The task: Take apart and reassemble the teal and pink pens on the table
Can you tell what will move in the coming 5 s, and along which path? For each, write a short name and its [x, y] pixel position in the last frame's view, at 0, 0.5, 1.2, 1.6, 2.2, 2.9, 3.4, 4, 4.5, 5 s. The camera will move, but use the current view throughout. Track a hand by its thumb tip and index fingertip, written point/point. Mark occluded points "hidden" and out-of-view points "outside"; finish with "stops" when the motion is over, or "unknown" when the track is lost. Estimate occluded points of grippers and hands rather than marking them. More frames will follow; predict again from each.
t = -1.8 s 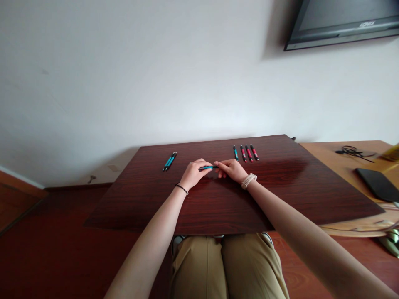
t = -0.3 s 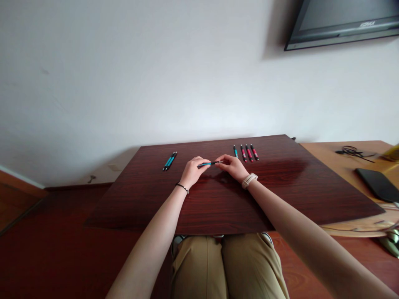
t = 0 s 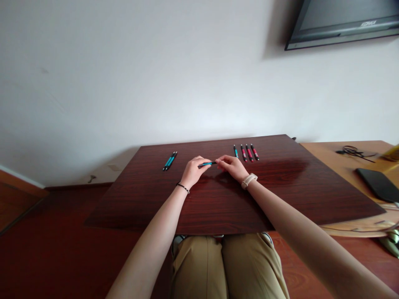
teal pen: [208, 164] [208, 164] [212, 155] [213, 153] [213, 154] [211, 159] [211, 156] [211, 156] [209, 159] [209, 158]
left hand: [211, 165]/[212, 164] [211, 165]/[213, 164] [201, 156]/[199, 153] [200, 155]/[202, 154] [191, 157]/[191, 153] [198, 160]/[197, 157] [198, 156]/[195, 155] [199, 157]/[196, 155] [197, 156]/[195, 155] [195, 155]/[194, 154]
right hand: [216, 161]/[217, 164] [216, 161]/[217, 165] [222, 155]/[222, 157] [225, 154]/[224, 156] [224, 154]/[223, 156] [220, 158]/[220, 156] [221, 157]/[221, 156] [221, 157]/[221, 156] [219, 160]/[219, 160] [218, 161]/[218, 162]

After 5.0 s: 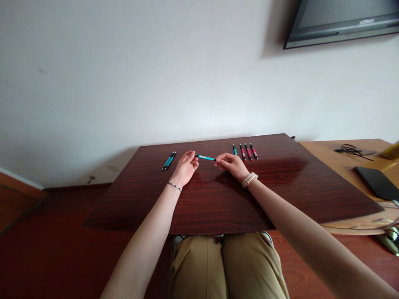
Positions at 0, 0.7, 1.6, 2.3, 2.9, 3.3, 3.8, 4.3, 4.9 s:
teal pen: [208, 158] [209, 157] [208, 156] [208, 156] [208, 156] [210, 157] [221, 156] [219, 159] [227, 153]
left hand: [194, 155]/[193, 154] [194, 154]/[192, 154] [193, 153]/[192, 153] [194, 154]/[192, 153] [194, 154]/[192, 153] [196, 155]/[195, 155] [210, 166]/[209, 166] [219, 173]/[217, 162] [226, 148]/[224, 144]
right hand: [217, 161]/[217, 161] [218, 158]/[218, 159] [220, 155]/[219, 161] [219, 155]/[219, 162] [217, 159]/[218, 159] [221, 153]/[220, 165] [222, 155]/[221, 159] [218, 159]/[218, 161] [223, 155]/[224, 156]

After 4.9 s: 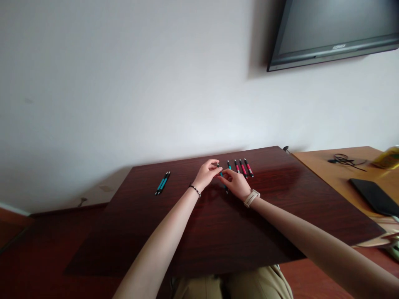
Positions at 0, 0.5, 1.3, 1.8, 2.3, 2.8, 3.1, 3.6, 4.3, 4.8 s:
teal pen: [222, 175] [220, 166] [224, 169] stops
left hand: [221, 169]/[219, 164] [219, 159]/[216, 156] unknown
right hand: [218, 177]/[220, 177] [224, 180]/[222, 168] [224, 181]/[225, 168] [224, 182]/[226, 166] [225, 180]/[227, 166] [234, 180]/[230, 171] [235, 178]/[231, 173] [232, 178]/[228, 169] [225, 179]/[222, 173] [226, 180]/[223, 173]

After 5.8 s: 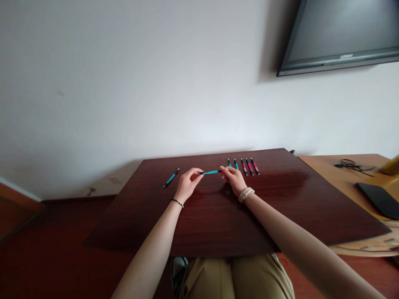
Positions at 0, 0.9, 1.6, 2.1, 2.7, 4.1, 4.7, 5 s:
left hand: [202, 176]/[203, 174] [197, 168]/[192, 180] [198, 169]/[194, 177] [201, 170]/[198, 179] [199, 169]/[195, 180] [200, 169]/[198, 178] [193, 172]/[191, 175] [189, 178]/[191, 179]
right hand: [221, 168]/[222, 176] [218, 170]/[218, 171] stops

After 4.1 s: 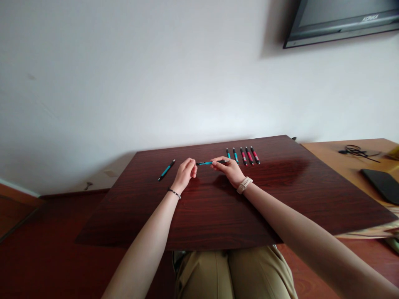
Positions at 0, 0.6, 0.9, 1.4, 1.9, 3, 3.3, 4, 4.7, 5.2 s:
teal pen barrel: [206, 164] [207, 163] [207, 163] [206, 163] [207, 163] [202, 164] [204, 165] [203, 164] [186, 156] [190, 160]
left hand: [196, 159]/[194, 169] [188, 163]/[187, 167] [184, 170]/[187, 171] [183, 172]/[187, 169] [198, 166]/[198, 164] [190, 160]/[188, 171] [197, 164]/[197, 163] [196, 162]/[195, 166] [177, 154]/[177, 167] [184, 155]/[184, 168]

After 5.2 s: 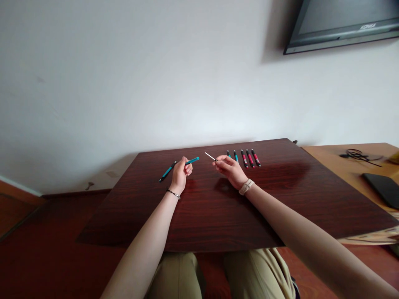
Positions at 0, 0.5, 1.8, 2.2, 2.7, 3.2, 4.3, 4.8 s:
teal pen barrel: [192, 161] [178, 169] [196, 167] [195, 167] [198, 173] [198, 172] hidden hidden
black pen grip with ink refill: [214, 159] [216, 170] [209, 171] [208, 170] [211, 170] [212, 170] [215, 173] [217, 179]
left hand: [185, 156]/[185, 169] [182, 157]/[178, 173] [192, 161]/[188, 169] [193, 166]/[191, 167] [201, 177]/[199, 174] [200, 176]/[197, 174] [195, 171]/[199, 171] [202, 175]/[208, 178]
right hand: [217, 164]/[219, 162] [217, 175]/[217, 174] [206, 180]/[205, 179] [208, 176]/[205, 176] [210, 172]/[211, 173] [211, 175]/[212, 174] [218, 166]/[219, 166] [218, 160]/[222, 161]

